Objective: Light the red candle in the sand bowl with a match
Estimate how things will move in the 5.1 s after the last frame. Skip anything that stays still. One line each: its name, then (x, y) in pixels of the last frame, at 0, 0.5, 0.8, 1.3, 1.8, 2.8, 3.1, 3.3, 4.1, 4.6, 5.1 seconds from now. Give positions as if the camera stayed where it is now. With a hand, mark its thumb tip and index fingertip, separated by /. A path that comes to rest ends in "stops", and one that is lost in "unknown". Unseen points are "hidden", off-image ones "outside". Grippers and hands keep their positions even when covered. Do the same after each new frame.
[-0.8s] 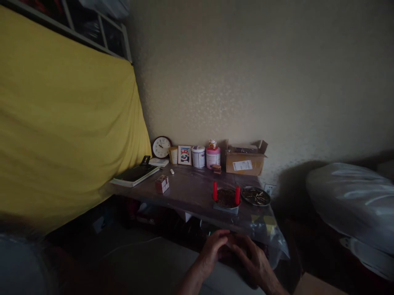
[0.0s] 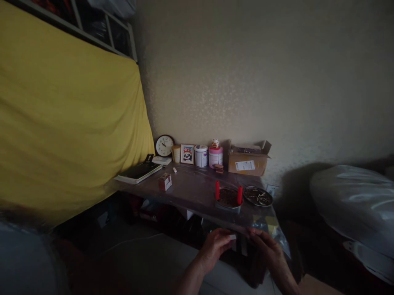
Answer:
small matchbox: (232, 238) (233, 239) (234, 238) (229, 230) (233, 224) (232, 227) (230, 231) (227, 228) stops
wooden match: hidden (243, 234) (241, 234) (239, 228) (249, 225) (269, 218) (265, 211) (262, 206) (250, 190) (245, 188) (244, 188)
left hand: (230, 237)/(230, 233) (231, 239)/(231, 235) (231, 239)/(231, 236) (227, 229)/(229, 228) (230, 224)/(231, 223) (229, 226)/(228, 226) (227, 230)/(226, 231) (226, 228)/(225, 228) stops
right hand: (251, 234)/(250, 231) (246, 237)/(244, 235) (245, 237)/(243, 234) (248, 230)/(245, 230) (255, 230)/(249, 225) (278, 221)/(272, 222) (272, 216)/(268, 216) (269, 211)/(266, 210) (256, 194)/(255, 194) (252, 191)/(251, 192) (250, 189)/(249, 191)

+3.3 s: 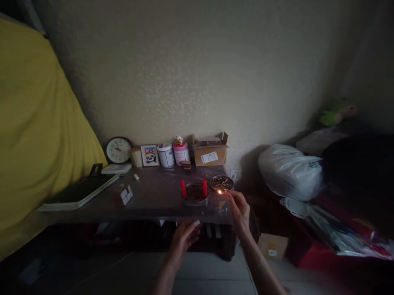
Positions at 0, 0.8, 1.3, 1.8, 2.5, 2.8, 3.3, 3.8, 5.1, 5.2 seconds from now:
wooden match: (223, 193) (212, 181) (208, 180) (208, 179) (209, 178) (222, 171) (207, 180) (206, 179) (231, 176) (240, 168)
right hand: (229, 195)/(227, 195) (217, 183)/(217, 183) (214, 181)/(214, 181) (212, 180)/(212, 181) (215, 178)/(215, 180) (228, 173)/(227, 177) (212, 179)/(212, 182) (211, 179)/(211, 182) (237, 177)/(236, 179) (242, 173)/(238, 175)

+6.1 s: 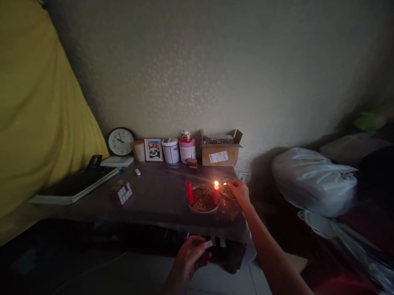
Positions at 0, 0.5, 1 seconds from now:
left hand: (205, 243)/(204, 244) (206, 247)/(205, 247) (210, 253)/(209, 247)
right hand: (230, 184)/(229, 184) (234, 209)/(231, 208) (213, 258)/(211, 253)

